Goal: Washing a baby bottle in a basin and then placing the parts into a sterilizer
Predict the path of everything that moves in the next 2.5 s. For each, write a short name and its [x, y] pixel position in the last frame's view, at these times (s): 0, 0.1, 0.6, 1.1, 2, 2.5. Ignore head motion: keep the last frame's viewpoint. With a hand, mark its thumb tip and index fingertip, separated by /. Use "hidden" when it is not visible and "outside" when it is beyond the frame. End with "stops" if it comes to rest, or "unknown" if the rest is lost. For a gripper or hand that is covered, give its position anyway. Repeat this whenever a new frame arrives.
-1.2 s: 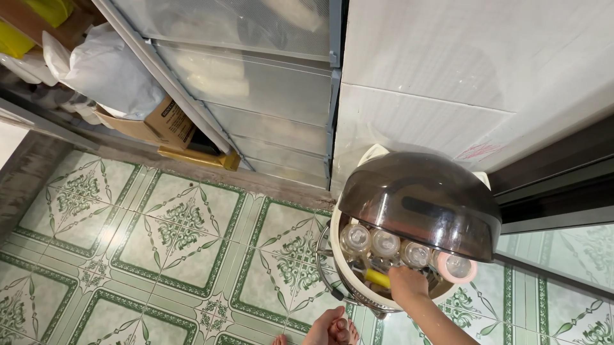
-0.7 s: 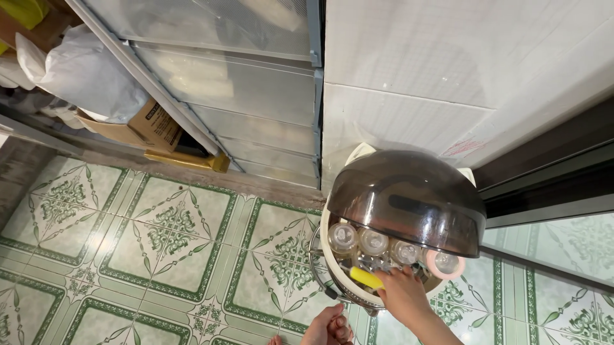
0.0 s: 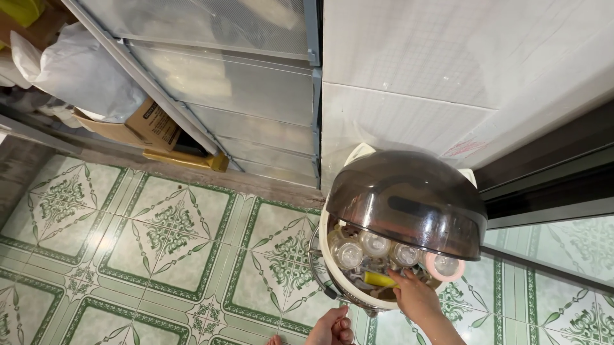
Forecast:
yellow bottle part: [379, 280] [380, 282] [385, 267] stops
clear baby bottle: [349, 255] [349, 255] [346, 250] [345, 242] [336, 243] [336, 243]
left hand: [345, 305]/[341, 316] [345, 305]/[339, 319] [347, 306]/[341, 318] [344, 305]/[339, 324] [383, 330]/[380, 325] [344, 292]/[351, 264]
right hand: [397, 289]/[388, 271] [398, 290]/[390, 276] [347, 268]/[358, 248] [344, 261]/[361, 233] [394, 303]/[390, 308] [405, 290]/[393, 278]

